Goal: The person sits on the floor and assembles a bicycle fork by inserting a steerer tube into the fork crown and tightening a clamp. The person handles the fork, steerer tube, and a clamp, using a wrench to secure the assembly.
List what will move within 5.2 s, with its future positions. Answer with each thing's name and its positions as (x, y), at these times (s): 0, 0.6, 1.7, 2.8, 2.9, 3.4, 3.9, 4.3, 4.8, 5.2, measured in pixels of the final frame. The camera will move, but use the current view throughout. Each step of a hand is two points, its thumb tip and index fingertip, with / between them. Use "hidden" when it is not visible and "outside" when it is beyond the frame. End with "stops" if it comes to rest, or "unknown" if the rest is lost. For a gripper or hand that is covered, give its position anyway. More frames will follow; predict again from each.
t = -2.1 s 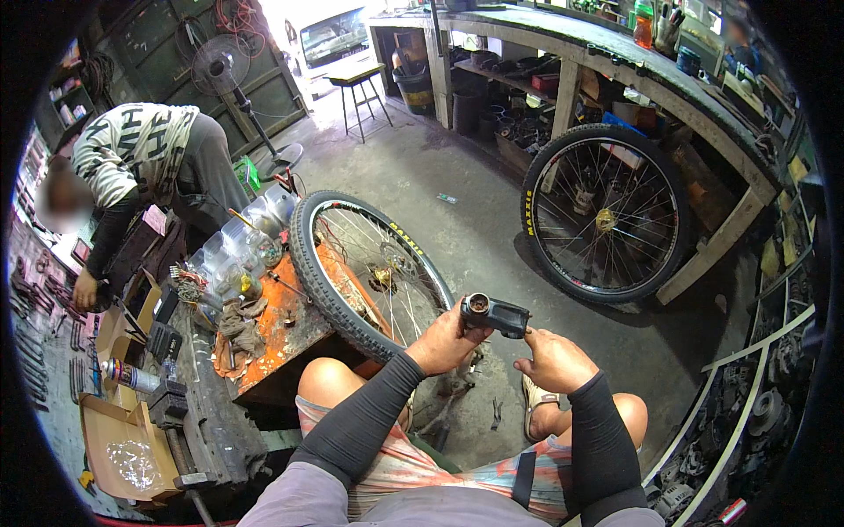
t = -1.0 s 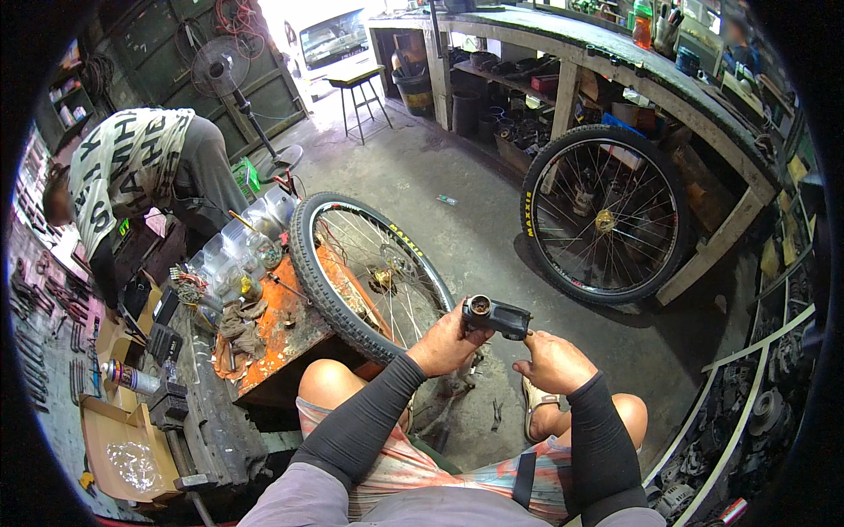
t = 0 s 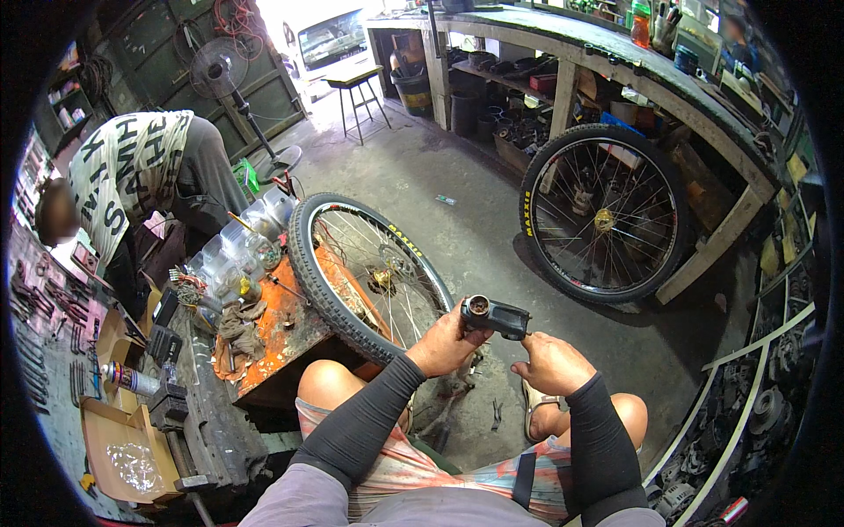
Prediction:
bicycle fork with black stem: (477, 324) (480, 333) (486, 411) (503, 433) (506, 431) (502, 416) (431, 324) stops
bicycle wheel with gold hub: (378, 281) (378, 281) (381, 277) (552, 276) (570, 267) (599, 246) (596, 241) (605, 245) (611, 237) (611, 237)
left hand: (489, 333)/(483, 313) (490, 343)/(485, 319) (485, 423)/(492, 397) (493, 445)/(508, 421) (492, 441)/(509, 420) (495, 422)/(513, 399) (443, 337)/(438, 313) (449, 342)/(444, 319) (446, 335)/(436, 316) (449, 332)/(432, 320)
right hand: (516, 367)/(525, 344) (529, 352)/(529, 323) (328, 298)/(321, 292) (601, 207)/(597, 190) (611, 203)/(611, 184) (631, 191)/(639, 177) (636, 171)/(645, 149) (653, 181)/(664, 161) (611, 209)/(615, 199) (543, 261)/(547, 255)

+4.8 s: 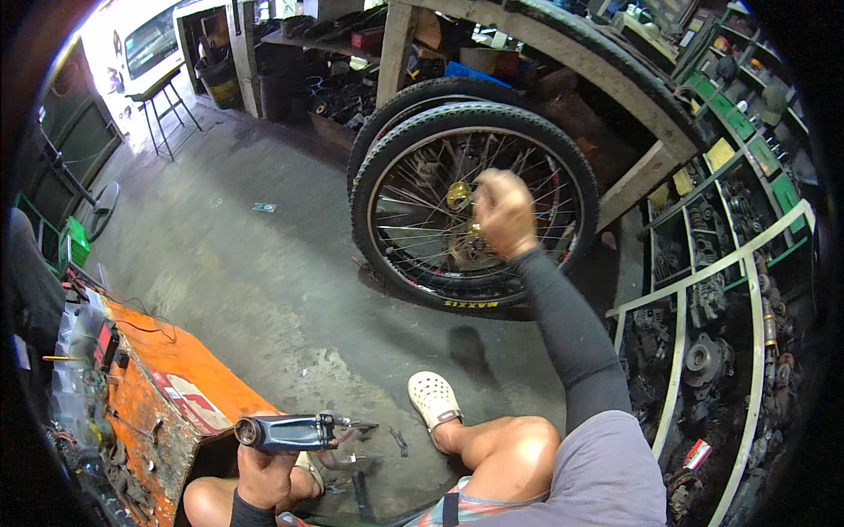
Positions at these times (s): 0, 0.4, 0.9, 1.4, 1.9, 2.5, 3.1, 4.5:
bicycle fork with black stem: (280, 435) (279, 434) (278, 447) (279, 457) (271, 437) (283, 444) (165, 358) (126, 398)
thin gray rag strip: hidden (394, 258) (419, 261) (422, 265) (428, 256) (431, 308) (388, 412) (293, 471)
left hand: (300, 443)/(280, 418) (300, 456)/(276, 430) (307, 458)/(289, 435) (306, 463)/(283, 440) (298, 453)/(274, 433) (311, 437)/(300, 414) (142, 314)/(138, 309) (261, 453)/(264, 437)
right hand: (477, 195)/(481, 181) (396, 258)/(398, 248) (419, 254)/(418, 246) (415, 265)/(426, 251) (445, 244)/(434, 246) (439, 308)/(435, 308) (375, 393)/(379, 387) (328, 470)/(298, 454)

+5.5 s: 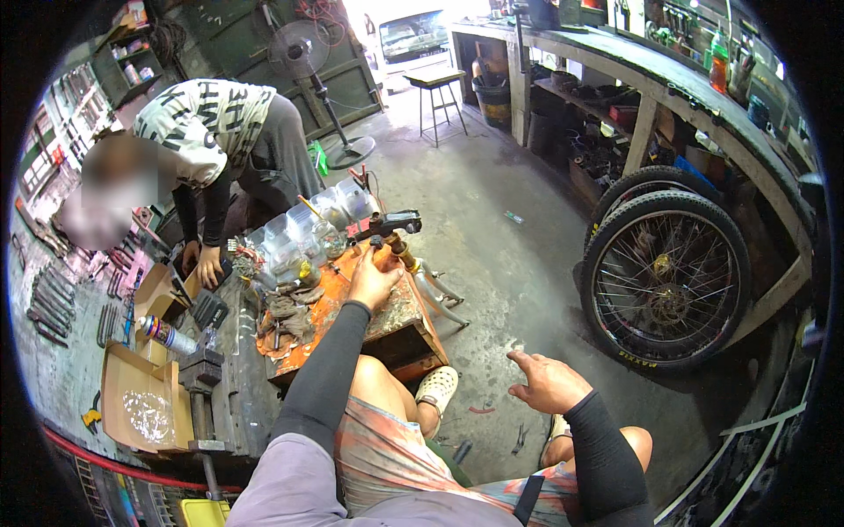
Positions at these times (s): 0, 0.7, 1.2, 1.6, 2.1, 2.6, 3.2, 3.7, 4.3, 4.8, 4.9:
bicycle fork with black stem: (401, 252) (416, 250) (460, 273) (510, 350) (506, 346) stops
left hand: (398, 270)/(373, 245) (424, 257)/(417, 247) (468, 290)/(467, 276) (506, 368)/(509, 352) (506, 373)/(509, 349) (501, 376)/(506, 356) (499, 376)/(504, 356) (500, 380)/(500, 358) (502, 380)/(499, 357) (496, 375)/(496, 356) (496, 375)/(496, 356)
right hand: (514, 390)/(514, 354) (527, 386)/(531, 352) (534, 350)/(551, 298) (541, 349)/(548, 309) (539, 342)/(543, 312) stops

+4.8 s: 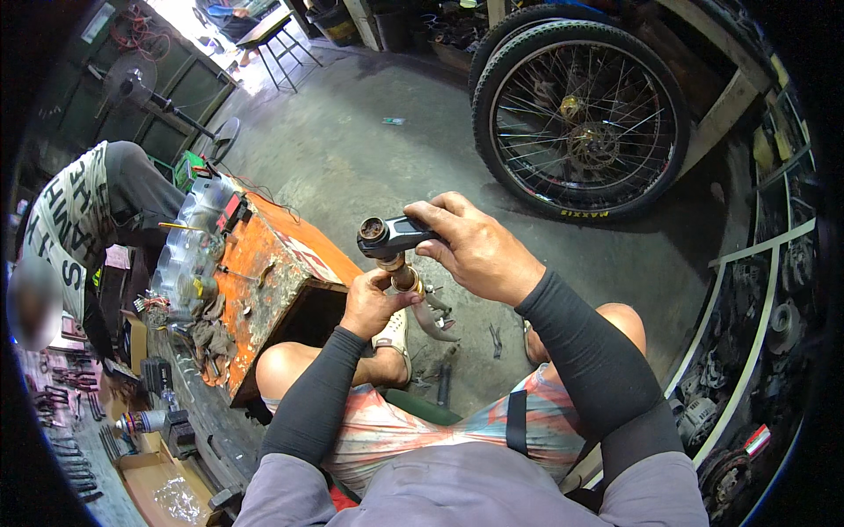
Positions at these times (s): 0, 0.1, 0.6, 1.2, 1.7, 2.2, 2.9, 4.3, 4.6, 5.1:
bicycle fork with black stem: (401, 273) (401, 273) (398, 273) (398, 272) (397, 273) (398, 273) (400, 274) (445, 267) (442, 265) (428, 268)
left hand: (419, 298)/(410, 277) (419, 298)/(410, 276) (409, 297)/(406, 274) (408, 296)/(405, 276) (408, 300)/(404, 274) (410, 301)/(405, 277) (392, 286)/(390, 260) (451, 296)/(447, 263) (447, 298)/(445, 259) (441, 298)/(440, 267)
right hand: (422, 248)/(412, 211) (422, 248)/(412, 211) (415, 251)/(409, 215) (415, 255)/(408, 218) (415, 251)/(405, 215) (414, 253)/(408, 217) (416, 255)/(407, 217) (492, 231)/(466, 193) (487, 230)/(462, 191) (459, 232)/(446, 198)

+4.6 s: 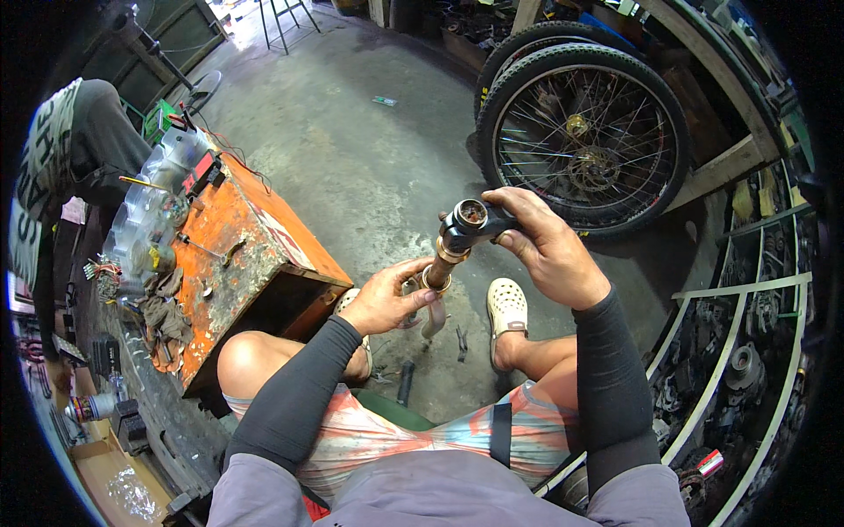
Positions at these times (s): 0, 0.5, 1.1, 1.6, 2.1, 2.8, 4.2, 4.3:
bicycle fork with black stem: (440, 269) (426, 270) (420, 270) (424, 267) (424, 271) (411, 268) (400, 278) (402, 280)
left hand: (435, 301)/(435, 259) (429, 301)/(429, 266) (426, 299)/(417, 264) (418, 287)/(410, 230) (412, 266)/(411, 236) (406, 289)/(409, 258) (391, 293)/(394, 276) (391, 293)/(393, 276)
right hand: (503, 242)/(486, 195) (477, 240)/(469, 201) (467, 239)/(462, 200) (465, 236)/(462, 196) (453, 238)/(450, 197) (450, 243)/(447, 201) (430, 257)/(425, 214) (431, 256)/(427, 213)

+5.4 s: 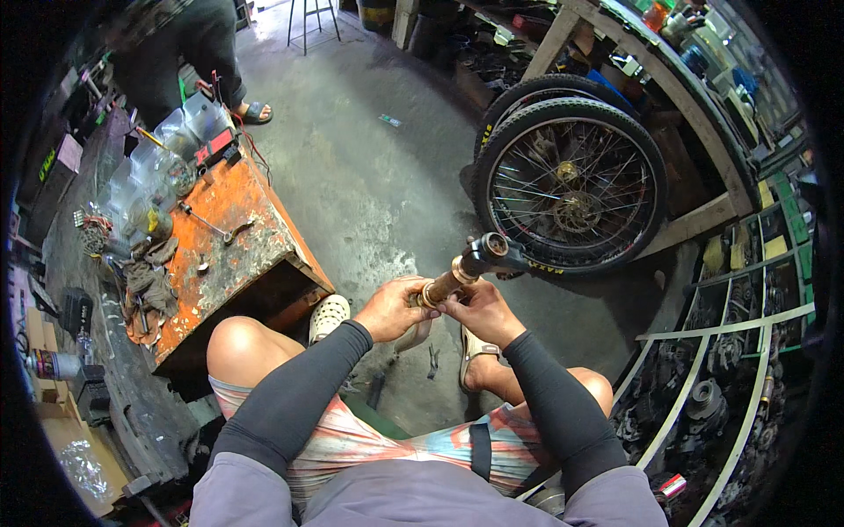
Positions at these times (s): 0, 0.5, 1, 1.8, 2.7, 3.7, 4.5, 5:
bicycle fork with black stem: (444, 283) (444, 300) (444, 341) (449, 326) (457, 308) (439, 216) (462, 265) (462, 273)
left hand: (438, 315)/(441, 289) (418, 308)/(427, 298) (421, 343)/(429, 330) (436, 347)/(440, 305) (444, 327)/(449, 291) (457, 257)/(446, 249) (476, 303)/(464, 298) (471, 309)/(467, 296)
right hand: (440, 307)/(439, 287) (435, 308)/(430, 294) (438, 335)/(431, 331) (440, 338)/(436, 312) (444, 323)/(448, 303) (465, 262)/(466, 228) (486, 217)/(461, 209) (456, 269)/(446, 253)

